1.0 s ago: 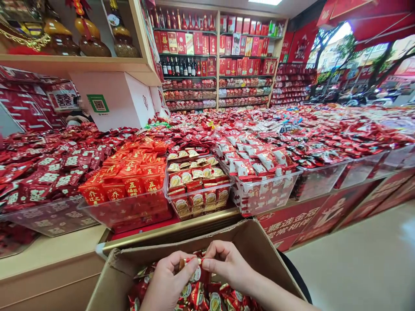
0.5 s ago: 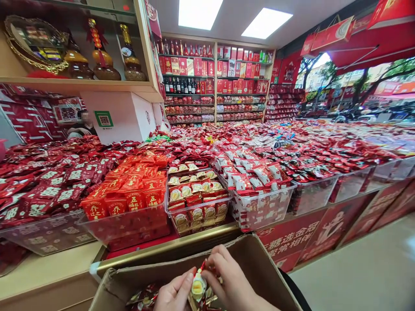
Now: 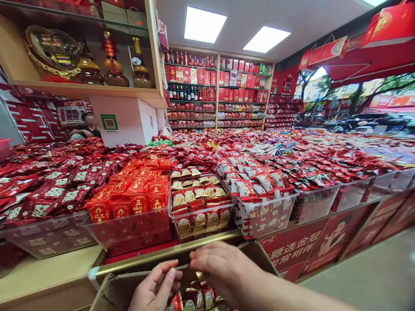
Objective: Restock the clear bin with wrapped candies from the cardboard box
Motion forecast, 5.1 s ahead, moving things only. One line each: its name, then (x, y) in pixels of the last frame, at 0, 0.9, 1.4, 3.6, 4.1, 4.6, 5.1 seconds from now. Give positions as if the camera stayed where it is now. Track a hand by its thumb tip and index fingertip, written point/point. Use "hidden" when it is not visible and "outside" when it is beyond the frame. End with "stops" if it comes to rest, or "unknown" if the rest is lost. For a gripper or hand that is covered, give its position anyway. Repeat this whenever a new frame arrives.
red and gold wrapped candy: hidden hidden hidden hidden (190, 298) (192, 276) (192, 291)
left hand: (173, 269)/(174, 261) (161, 263)/(167, 262) (160, 262)/(166, 260) unknown
right hand: (203, 272)/(191, 267) (202, 173)/(199, 169) (207, 177)/(205, 174) unknown

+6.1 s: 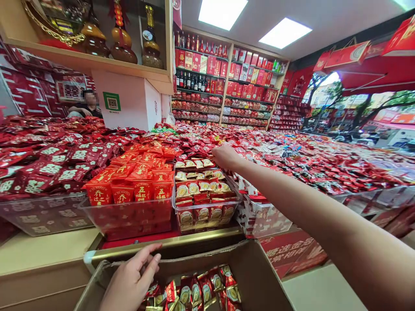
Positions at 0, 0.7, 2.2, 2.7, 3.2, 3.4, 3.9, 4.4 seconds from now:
red and gold wrapped candy: hidden hidden hidden hidden (195, 295) (194, 276) (201, 276) (195, 271)
right hand: (213, 157)/(216, 157) (213, 168)/(215, 165) unknown

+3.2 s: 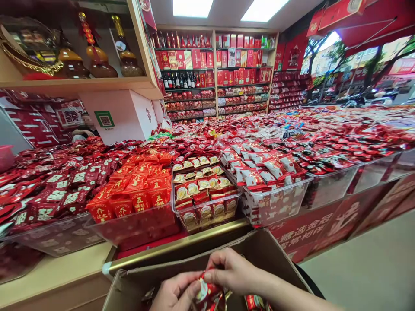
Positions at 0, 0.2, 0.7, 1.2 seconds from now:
red and gold wrapped candy: (204, 291) (202, 274) (208, 273) (202, 269)
left hand: (202, 276)/(210, 268) (199, 270)/(205, 257) (200, 266)/(208, 257) (207, 273)/(201, 255)
right hand: (204, 275)/(208, 280) (206, 256)/(213, 265) (213, 255)/(218, 264) (211, 255)/(210, 259)

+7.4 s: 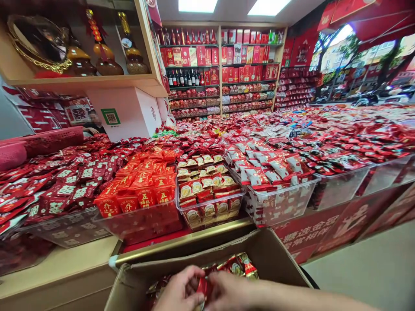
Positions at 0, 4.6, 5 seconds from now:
left hand: (205, 290)/(207, 272) (209, 304)/(208, 268) (223, 290)/(217, 262)

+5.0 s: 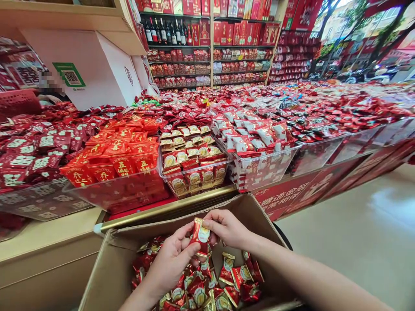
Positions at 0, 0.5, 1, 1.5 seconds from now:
red and gold wrapped candy: (202, 238) (191, 231) (186, 234) hidden
left hand: (203, 243)/(200, 223) (194, 231)/(187, 215) (188, 230)/(179, 212) (175, 228)/(182, 223)
right hand: (202, 223)/(202, 230) (204, 228)/(200, 219) (200, 256)/(193, 240) (191, 136)/(192, 137)

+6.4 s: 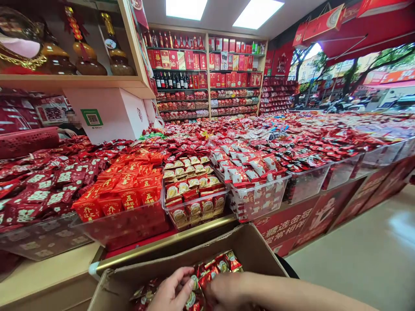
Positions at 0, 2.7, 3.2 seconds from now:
right hand: outside (204, 167)/(202, 161) unknown

